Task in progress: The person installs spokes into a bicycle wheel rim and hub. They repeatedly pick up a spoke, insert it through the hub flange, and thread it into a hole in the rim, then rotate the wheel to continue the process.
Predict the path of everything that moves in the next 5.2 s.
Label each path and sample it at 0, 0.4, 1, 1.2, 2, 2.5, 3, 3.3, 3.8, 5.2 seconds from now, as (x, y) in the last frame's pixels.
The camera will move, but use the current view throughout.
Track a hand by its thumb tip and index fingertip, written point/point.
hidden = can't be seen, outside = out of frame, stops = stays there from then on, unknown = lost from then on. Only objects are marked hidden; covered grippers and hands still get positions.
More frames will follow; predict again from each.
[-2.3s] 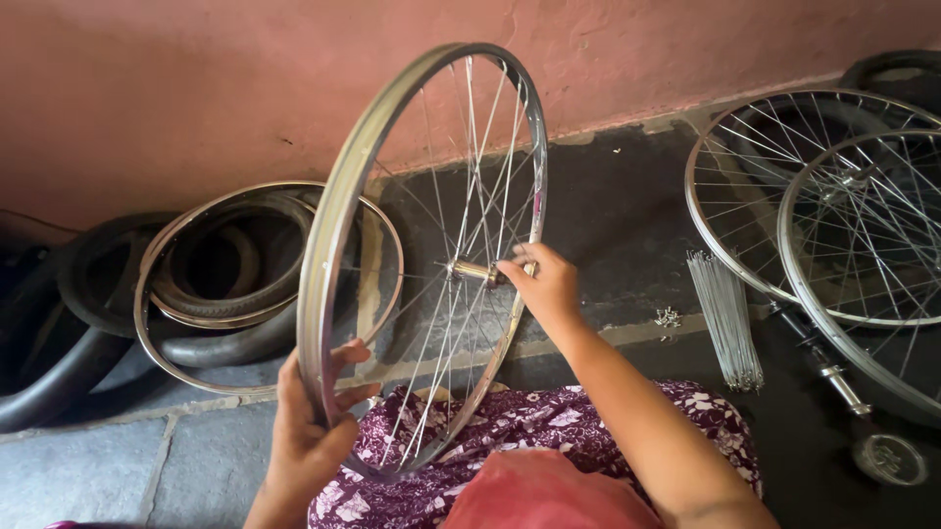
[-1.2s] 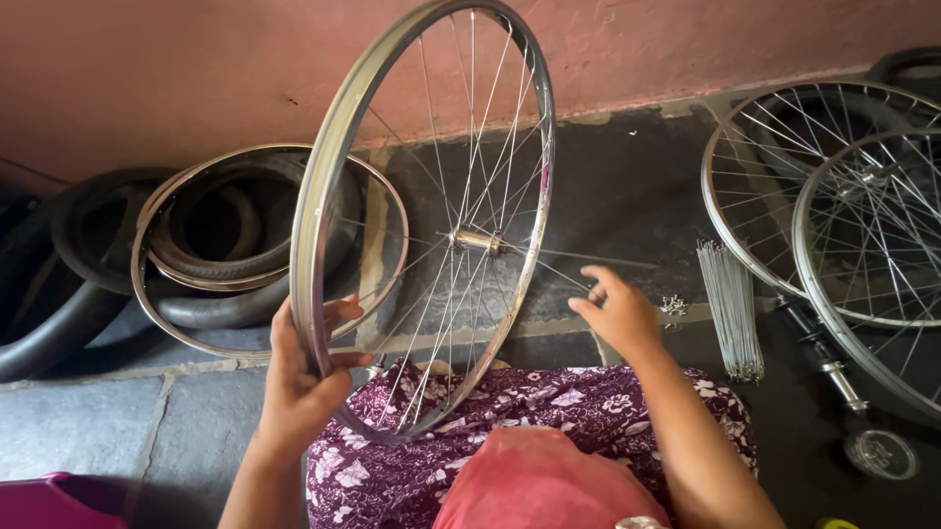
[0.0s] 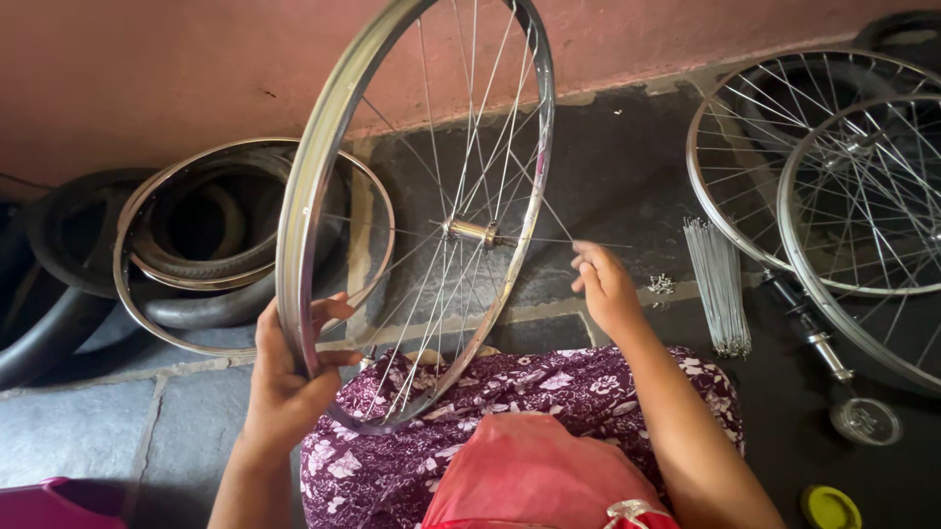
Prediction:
thin steel spoke: (547, 206) (529, 245) (579, 195) (602, 228) (625, 219) (549, 308) (579, 255) (560, 261) (550, 260) (507, 242)
left hand: (330, 371)/(298, 288) (331, 372)/(301, 290) (334, 377)/(307, 294) (336, 377)/(306, 293) (341, 380)/(318, 294) (343, 376)/(315, 289) (347, 378)/(321, 294) (347, 377)/(322, 296) (347, 378)/(322, 297) (446, 188)/(454, 193)
right hand: (586, 266)/(577, 265) (574, 291)/(572, 288) (559, 233)/(552, 230) (574, 247)/(566, 242) (591, 224)/(582, 216) (538, 324)/(527, 323) (640, 292)/(626, 275) (626, 295)/(615, 280) (617, 294)/(605, 280) (500, 247)/(484, 217)

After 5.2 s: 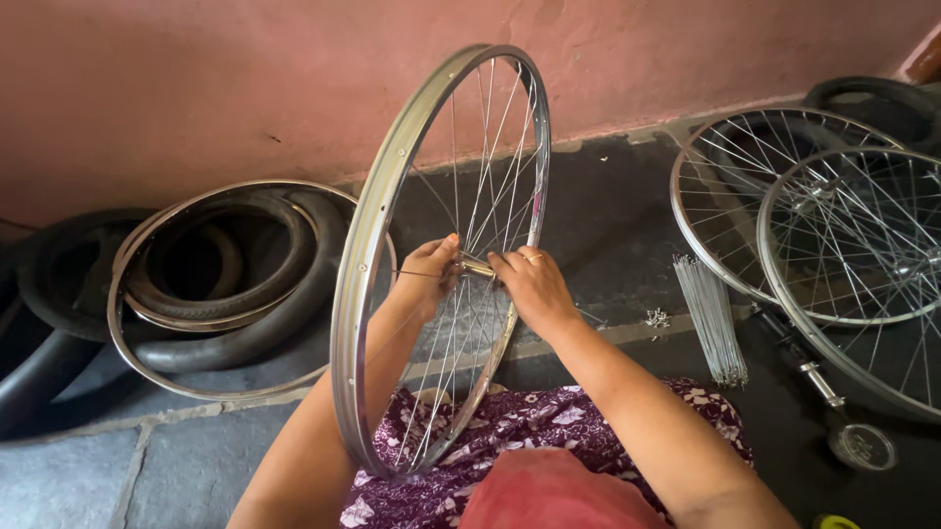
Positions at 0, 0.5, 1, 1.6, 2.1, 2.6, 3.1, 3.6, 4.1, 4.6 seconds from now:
partly laced silver bicycle wheel: (451, 263) (445, 265) (446, 263) (441, 265) (446, 266) (428, 266) (454, 261) (467, 260) (469, 250) (482, 245)
thin steel spoke: (515, 279) (509, 280) (380, 237) (415, 200) (443, 195) hidden hidden hidden hidden hidden
left hand: (456, 227)/(462, 233) (449, 229)/(446, 246) (315, 188)/(326, 204) (401, 129)/(358, 118) (470, 110)/(452, 104) (388, 125)/(402, 105) (327, 295)/(353, 256) (392, 380)/(378, 302) (398, 392)/(391, 312) (398, 392)/(394, 315)
right hand: (507, 284)/(492, 256) (501, 287)/(487, 255) (494, 295)/(487, 256) (487, 294)/(483, 258) (488, 297)/(486, 260) (482, 296)/(476, 258) (482, 276)/(483, 267) (489, 261)/(491, 260) (389, 283)/(388, 256) (402, 298)/(453, 282)

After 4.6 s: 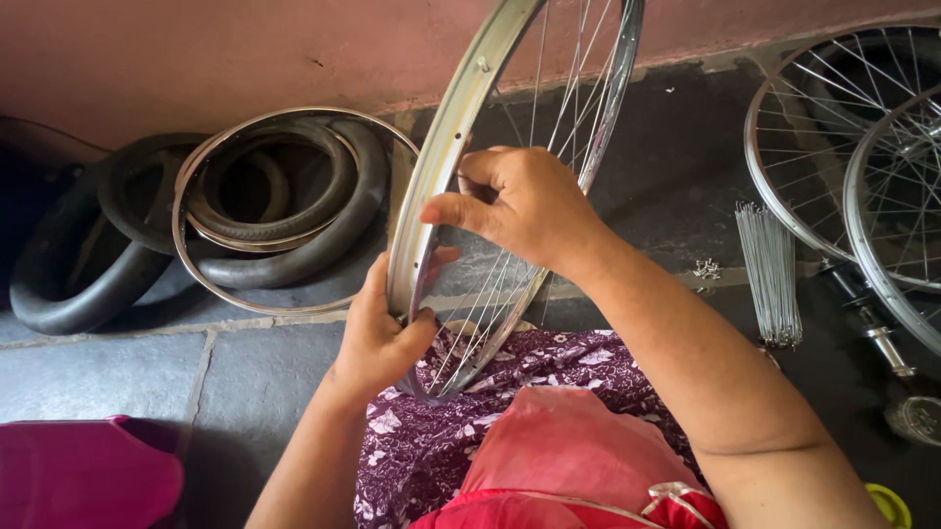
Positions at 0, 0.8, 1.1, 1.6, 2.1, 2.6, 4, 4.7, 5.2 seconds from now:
partly laced silver bicycle wheel: (515, 169) (501, 182) (503, 185) (507, 174) (487, 173) (501, 160) (539, 185) (540, 193) (532, 195)
thin steel spoke: hidden hidden hidden (457, 230) (453, 218) (455, 195) hidden hidden (551, 223)
left hand: (423, 315)/(421, 239) (424, 300)/(417, 214) (439, 333)/(431, 293) (434, 340)/(436, 323) (395, 281)/(383, 250) (398, 259)/(399, 224) (562, 264)/(595, 229) (590, 268)/(596, 263) (599, 246)/(605, 246)
right hand: (426, 218)/(482, 208) (466, 324)/(455, 307) (460, 312)/(448, 293) (484, 287)/(470, 246) (694, 280)/(700, 274) (684, 297)/(709, 287) (582, 393)/(579, 380) (606, 407)/(608, 398) (688, 319)/(690, 306)

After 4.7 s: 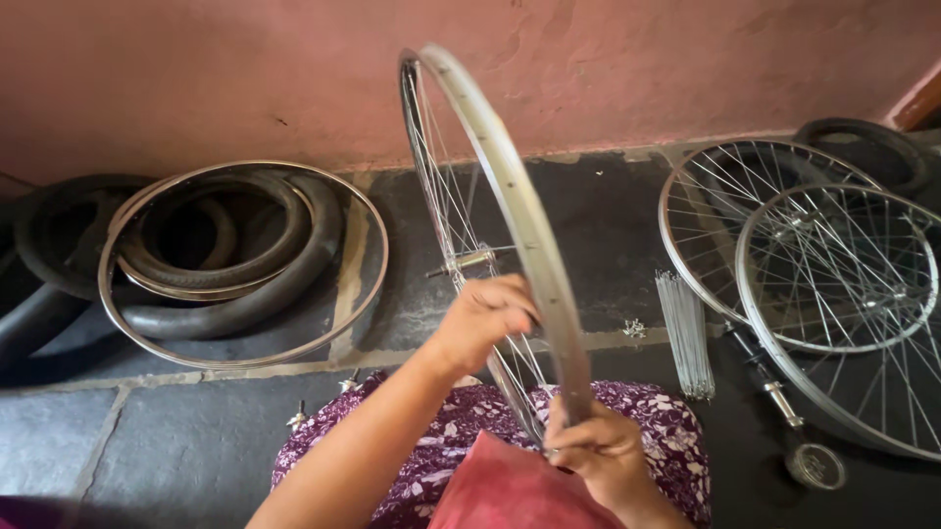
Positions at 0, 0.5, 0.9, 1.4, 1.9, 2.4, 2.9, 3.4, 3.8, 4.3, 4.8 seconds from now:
partly laced silver bicycle wheel: (488, 253) (481, 254) (482, 254) (481, 251) (475, 250) (474, 251) (470, 253) stops
small metal spoke nipple: hidden (620, 371) (554, 285) (549, 281) (541, 278) (536, 277) (526, 283) (528, 290) (531, 289) (533, 293) hidden
left hand: (532, 322)/(537, 318) (539, 302)/(545, 303) (540, 294)/(549, 288) (534, 286)/(549, 280) (524, 281)/(538, 278) (524, 279)/(540, 275) (520, 283)/(534, 274) (520, 287)/(539, 287) (525, 287)/(544, 281) (522, 291)/(538, 275) (518, 294)/(532, 282)
right hand: (547, 457)/(548, 448) (616, 371)/(617, 358) (566, 296)/(562, 281) (552, 288)/(554, 272) (549, 291)/(545, 274) (545, 287)/(544, 271) (537, 304)/(529, 285) (552, 310)/(534, 287) (555, 309)/(537, 286) (556, 311)/(540, 289) (530, 380)/(545, 342)

